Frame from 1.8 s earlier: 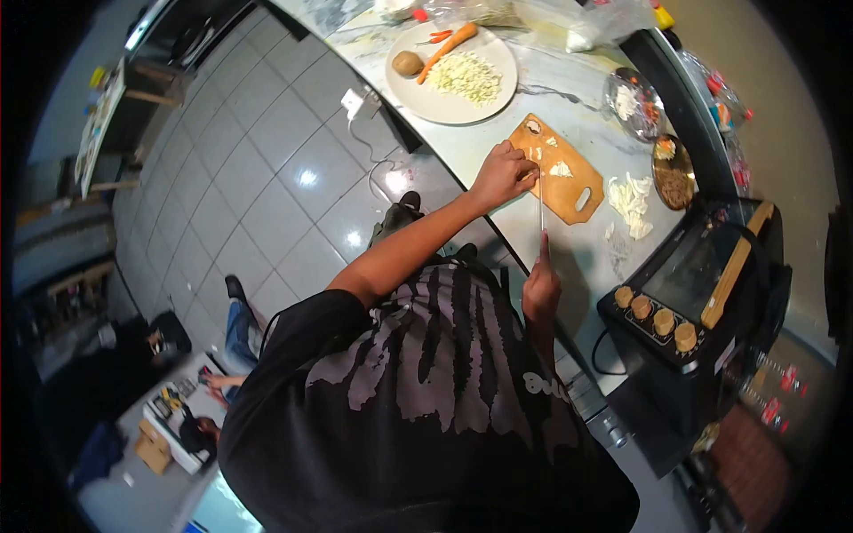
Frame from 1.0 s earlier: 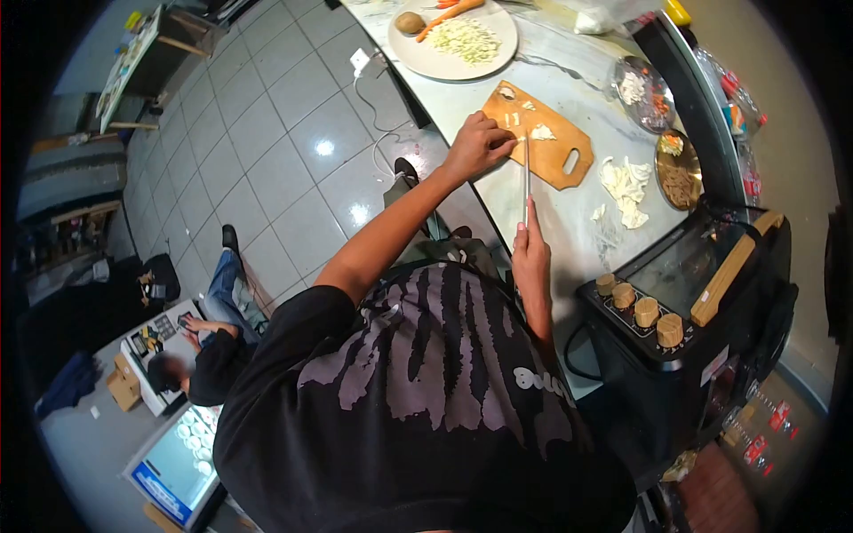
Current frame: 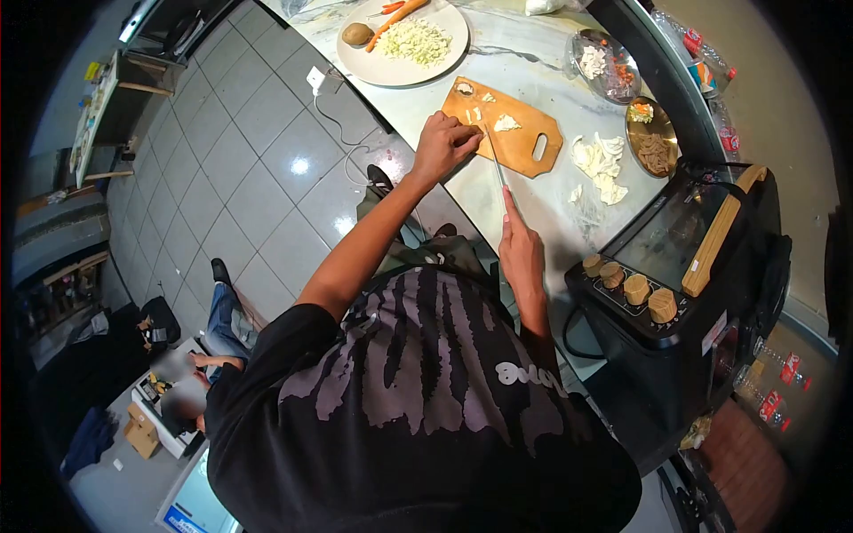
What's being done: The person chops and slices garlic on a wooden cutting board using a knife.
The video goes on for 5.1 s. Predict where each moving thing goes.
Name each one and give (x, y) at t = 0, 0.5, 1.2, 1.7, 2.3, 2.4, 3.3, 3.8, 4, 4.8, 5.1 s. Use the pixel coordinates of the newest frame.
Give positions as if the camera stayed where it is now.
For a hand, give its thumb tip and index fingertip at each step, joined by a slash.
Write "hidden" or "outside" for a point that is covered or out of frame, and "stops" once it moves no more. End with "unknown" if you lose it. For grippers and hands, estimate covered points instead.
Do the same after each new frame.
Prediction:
left hand: (479, 136)/(477, 130) (478, 137)/(476, 131) (478, 137)/(475, 131) (480, 136)/(475, 130) (478, 137)/(476, 130) (478, 137)/(476, 130) (478, 135)/(474, 131) (471, 145)/(477, 136) (467, 151)/(477, 134) (458, 163)/(476, 133) (460, 161)/(473, 134)

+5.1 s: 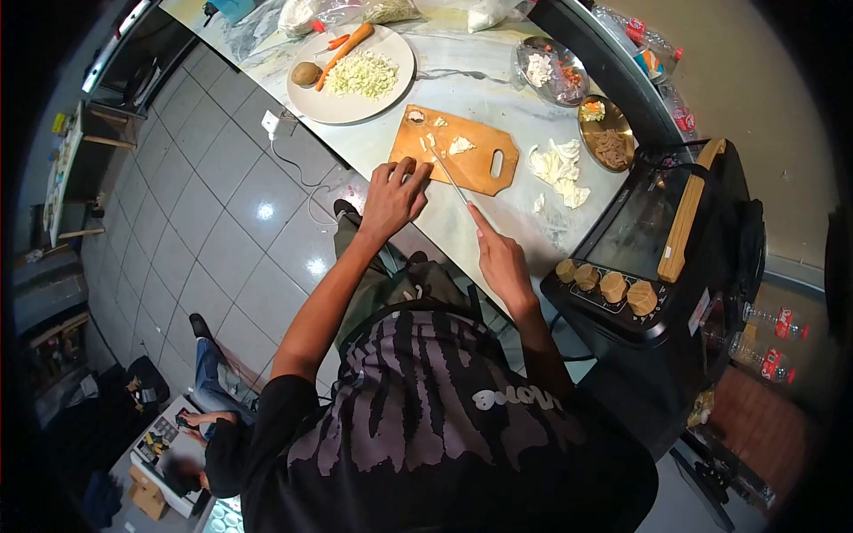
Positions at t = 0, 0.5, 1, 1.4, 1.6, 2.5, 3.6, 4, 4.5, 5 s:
kitchen knife: (465, 200) (461, 199) (464, 204) (475, 208) (466, 208) (487, 201) (400, 231) (395, 233) (385, 199) (373, 111)
small garlic piece: (435, 160) (434, 159) (437, 160) (434, 158) (428, 151) (440, 152) (344, 189) (341, 191) (339, 157) (331, 68)
left hand: (419, 190)/(429, 161) (419, 189)/(427, 159) (418, 189)/(433, 159) (429, 158)/(428, 151) (427, 147)/(423, 141) (439, 156)/(431, 150) (342, 195)/(342, 183) (335, 197)/(336, 185) (332, 159)/(334, 149) (325, 74)/(327, 67)
right hand: (480, 231)/(472, 199) (481, 237)/(472, 201) (480, 228)/(472, 198) (486, 220)/(479, 199) (481, 217)/(472, 197) (502, 218)/(495, 191) (418, 236)/(405, 213) (414, 238)/(398, 216) (404, 209)/(390, 186) (386, 127)/(383, 106)

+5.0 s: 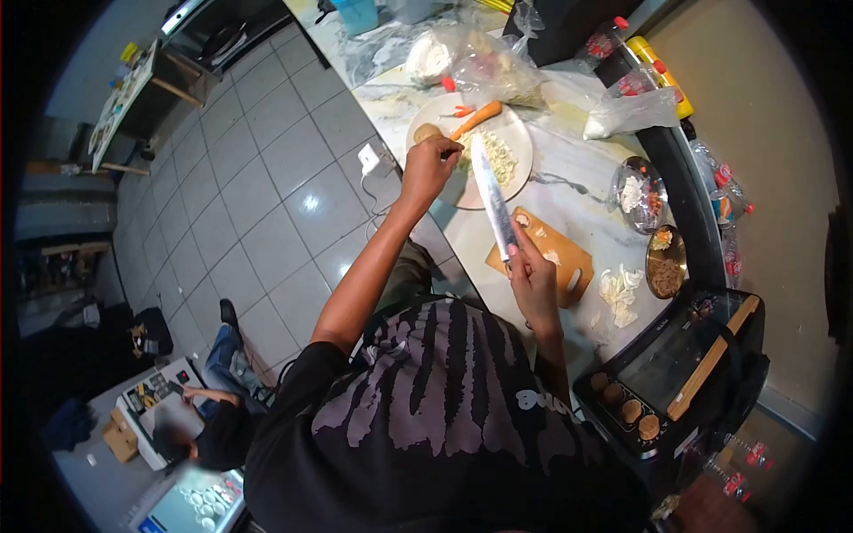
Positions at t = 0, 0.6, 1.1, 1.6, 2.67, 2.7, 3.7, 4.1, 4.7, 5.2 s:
kitchen knife: (501, 224) (598, 255) (564, 307) (557, 300) (555, 303) (555, 303) (552, 294) stops
left hand: (456, 153)/(459, 145) (519, 210)/(525, 203) (515, 252)/(521, 241) (511, 247)/(514, 222) (511, 244)/(500, 242) (511, 242)/(499, 241) (486, 176)/(482, 172) (528, 252)/(534, 235) (520, 258)/(527, 252) (516, 257)/(530, 251)
right hand: (510, 246)/(510, 221) (584, 265)/(609, 245) (551, 326)/(574, 300) (534, 324)/(556, 305) (529, 321)/(558, 306) (529, 320)/(559, 306) (529, 314)/(553, 297) stops

